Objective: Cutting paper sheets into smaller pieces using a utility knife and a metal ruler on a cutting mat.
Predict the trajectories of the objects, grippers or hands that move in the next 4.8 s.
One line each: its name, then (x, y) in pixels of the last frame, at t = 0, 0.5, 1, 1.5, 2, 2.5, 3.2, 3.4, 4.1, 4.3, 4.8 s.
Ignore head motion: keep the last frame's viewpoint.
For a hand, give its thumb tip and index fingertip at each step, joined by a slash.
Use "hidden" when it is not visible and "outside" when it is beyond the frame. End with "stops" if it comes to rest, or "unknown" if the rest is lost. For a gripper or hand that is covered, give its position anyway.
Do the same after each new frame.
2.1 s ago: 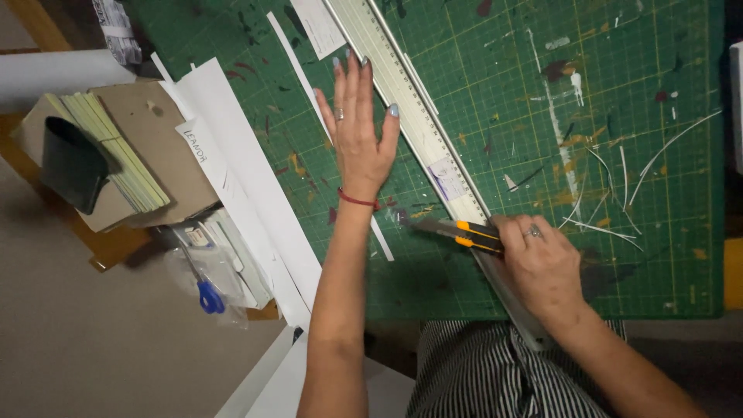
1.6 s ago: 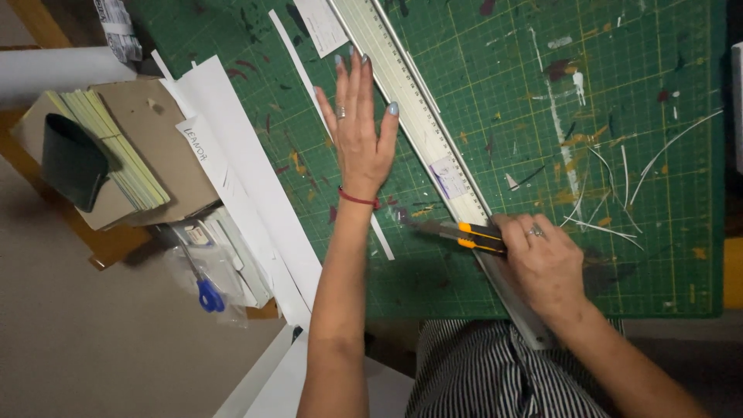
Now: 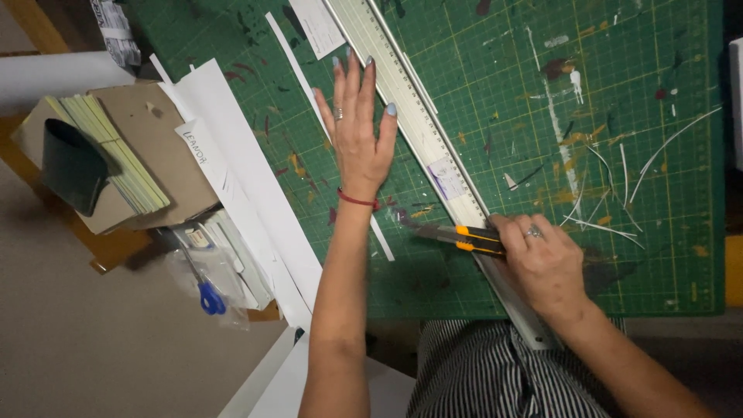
black and orange utility knife: (470, 238) (470, 237) (470, 234) (472, 236) (471, 235) (501, 205) (423, 80) (422, 80) (436, 120) (442, 131) (461, 157)
left hand: (391, 107)/(370, 66) (389, 107)/(370, 66) (390, 108)/(396, 72) (389, 106)/(383, 68) (390, 107)/(381, 67) (412, 106)/(393, 70) (426, 123)/(398, 70) (423, 116)/(397, 62) (427, 119)/(395, 61) stops
right hand: (485, 231)/(498, 221) (496, 228)/(499, 222) (496, 226)/(501, 225) (488, 230)/(497, 222) (488, 226)/(498, 222) (492, 228)/(518, 200) (452, 117)/(445, 78) (456, 116)/(446, 72) (473, 151)/(460, 121) (473, 163)/(464, 132) (493, 194)/(480, 156)

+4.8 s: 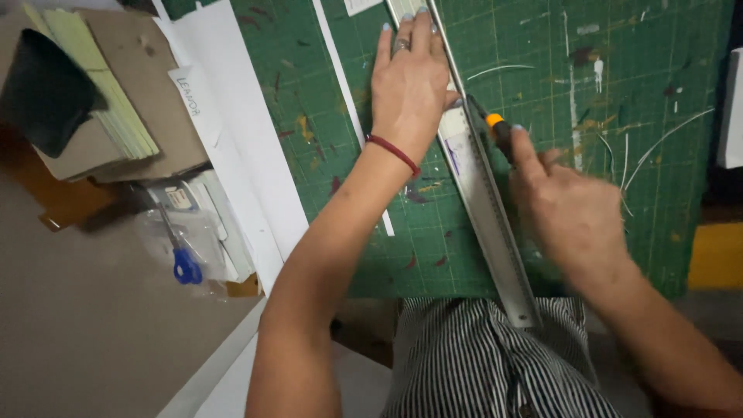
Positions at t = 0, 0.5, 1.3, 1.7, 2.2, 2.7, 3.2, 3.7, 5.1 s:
black and orange utility knife: (497, 127) (476, 153) (512, 123) (504, 131) (506, 128) (505, 124) (440, 174) (423, 192) hidden
long metal ruler: (462, 146) (463, 142) (482, 125) (488, 129) (492, 132) (491, 134) (411, 141) (398, 149) (408, 163)
small white printed card: (363, 5) (363, 5) (361, 9) (383, 77) (389, 77) (392, 78) (395, 78) stops
left hand: (457, 94)/(430, 30) (421, 66)/(400, 16) (377, 67)/(358, 26) (399, 127)/(377, 90) (402, 136)/(382, 104) (390, 129)/(371, 98) (347, 73)/(329, 40) (305, 81)/(280, 56) (315, 68)/(323, 44)
right hand: (523, 166)/(518, 126) (496, 184)/(506, 156) (516, 150)/(535, 135) (519, 153)/(530, 140) (524, 155)/(535, 135) (521, 155)/(530, 132) (448, 178)/(457, 170) (426, 198)/(438, 179) unknown

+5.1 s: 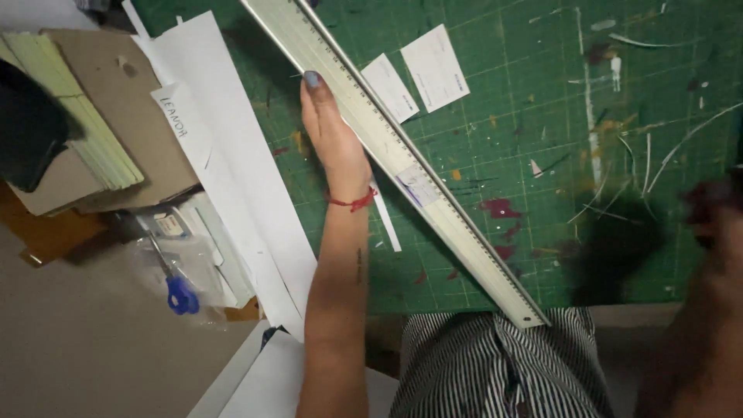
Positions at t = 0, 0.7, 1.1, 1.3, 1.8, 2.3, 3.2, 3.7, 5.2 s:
long metal ruler: (412, 178) (417, 166) (417, 158) stops
left hand: (309, 83)/(315, 56) (338, 63)/(336, 78) (345, 47)/(338, 67) (346, 45)/(338, 69) (361, 79)/(332, 45) (360, 79)/(342, 42) stops

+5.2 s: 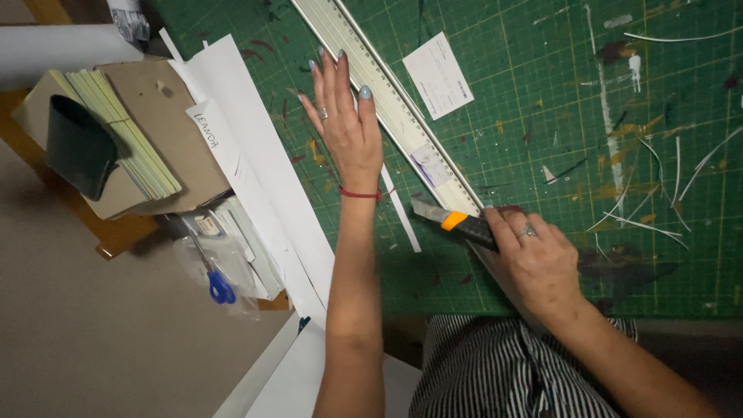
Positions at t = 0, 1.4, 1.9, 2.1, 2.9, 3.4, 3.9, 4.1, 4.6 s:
black and orange utility knife: (463, 224) (412, 87) (412, 100) (419, 113) (447, 150) (474, 181) (663, 244) (693, 263) (733, 249)
long metal ruler: (425, 159) (441, 162) stops
left hand: (362, 92)/(343, 58) (413, 122)/(377, 69) (412, 124)/(375, 66) (413, 124)/(374, 67) (415, 122)/(373, 65) (418, 118)/(378, 70) (427, 145)/(418, 111) (440, 167)/(446, 163) (585, 209)/(571, 206)
right hand: (481, 238)/(491, 208) (441, 121)/(427, 79) (446, 133)/(427, 93) (455, 144)/(434, 107) (481, 185)/(462, 147) (509, 218)/(491, 177) (671, 302)/(702, 248) (700, 314)/(735, 268) (725, 299)/outside

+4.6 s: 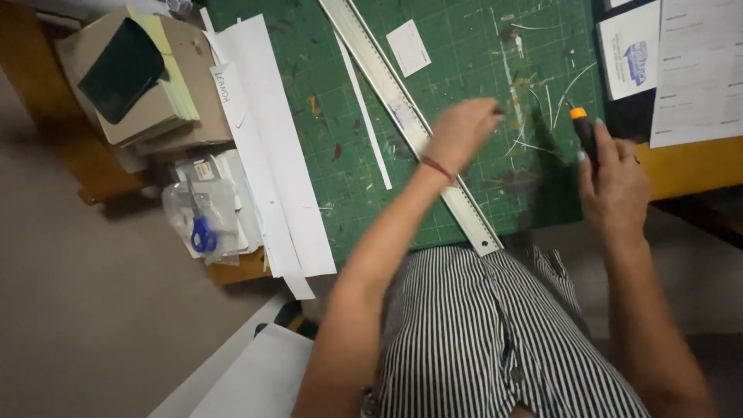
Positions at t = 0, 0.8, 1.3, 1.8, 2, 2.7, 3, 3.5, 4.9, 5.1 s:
black and orange utility knife: (582, 125) (535, 101) (454, 143) (426, 136) (430, 136) (432, 131) (433, 141) (448, 123) (442, 114) (443, 114)
long metal ruler: (406, 118) (406, 118) (411, 118) (412, 116) (413, 116) (412, 114) (408, 118) (427, 96) (425, 83) (426, 82)
left hand: (504, 115)/(496, 121) (443, 177)/(444, 173) (394, 131)/(387, 110) (376, 141)/(375, 121) (378, 138)/(377, 120) (373, 119)/(372, 103) (373, 106)/(370, 96) (400, 44)/(392, 51) (400, 47)/(384, 12) (399, 46)/(384, 13)
right hand: (584, 161)/(599, 124) (554, 127)/(553, 107) (458, 165)/(468, 147) (440, 155)/(449, 144) (442, 157)/(452, 145) (440, 152)/(448, 136) (437, 164)/(442, 134) (456, 146)/(458, 116) (453, 111)/(461, 97) (460, 110)/(461, 98)

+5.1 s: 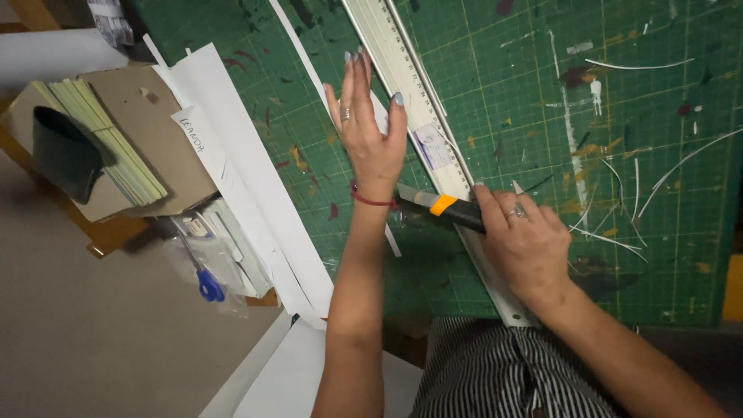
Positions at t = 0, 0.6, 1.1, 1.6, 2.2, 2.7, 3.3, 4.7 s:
black and orange utility knife: (453, 209) (452, 208) (453, 206) (453, 207) (480, 136) (469, 136) (471, 146) (470, 147)
left hand: (392, 98)/(359, 69) (391, 99)/(360, 70) (391, 99)/(361, 70) (391, 101)/(388, 68) (442, 132)/(406, 73) (439, 132)/(405, 66) stops
right hand: (478, 202)/(481, 185) (471, 202)/(482, 185) (480, 200)/(483, 184) (465, 207)/(483, 184) (502, 186)/(500, 140) (502, 188)/(484, 141) (506, 194)/(486, 149) (496, 193)/(488, 143)

